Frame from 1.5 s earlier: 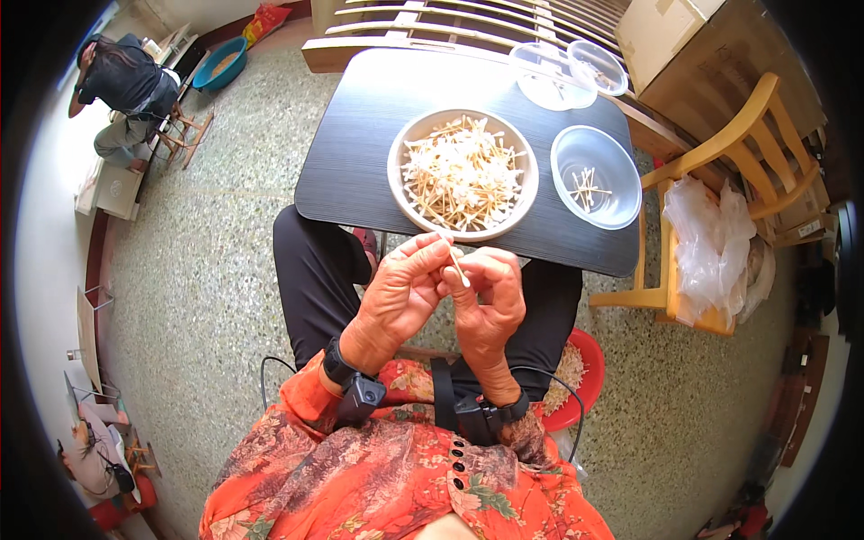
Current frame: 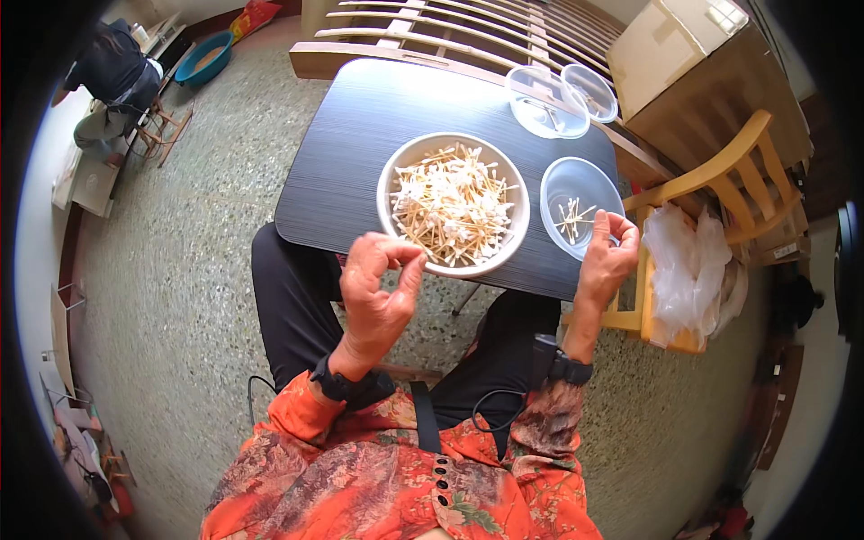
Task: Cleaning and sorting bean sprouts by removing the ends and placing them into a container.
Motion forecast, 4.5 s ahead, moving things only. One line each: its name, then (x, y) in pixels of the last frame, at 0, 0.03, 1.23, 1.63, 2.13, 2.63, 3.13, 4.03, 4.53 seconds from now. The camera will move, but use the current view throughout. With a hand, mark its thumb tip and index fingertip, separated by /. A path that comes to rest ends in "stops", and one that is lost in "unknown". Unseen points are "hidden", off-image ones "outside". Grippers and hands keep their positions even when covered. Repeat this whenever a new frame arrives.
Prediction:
wooden cotton swab: hidden hidden hidden hidden hidden (427, 199) (431, 205) (450, 209) (454, 232)
left hand: (420, 258)/(414, 254) (416, 252)/(410, 248) (415, 224)/(409, 221) (413, 218)/(412, 207) (408, 215)/(404, 209) (418, 203)/(415, 198) (404, 192)/(410, 192) (430, 211)/(428, 204) (456, 243)/(447, 237)
right hand: (600, 214)/(605, 219) (600, 214)/(605, 219) (491, 211)/(498, 208) (492, 204)/(498, 203) (493, 211)/(504, 212) (477, 205)/(486, 207) (458, 219)/(470, 214) (466, 219)/(466, 214) (472, 221)/(465, 217)

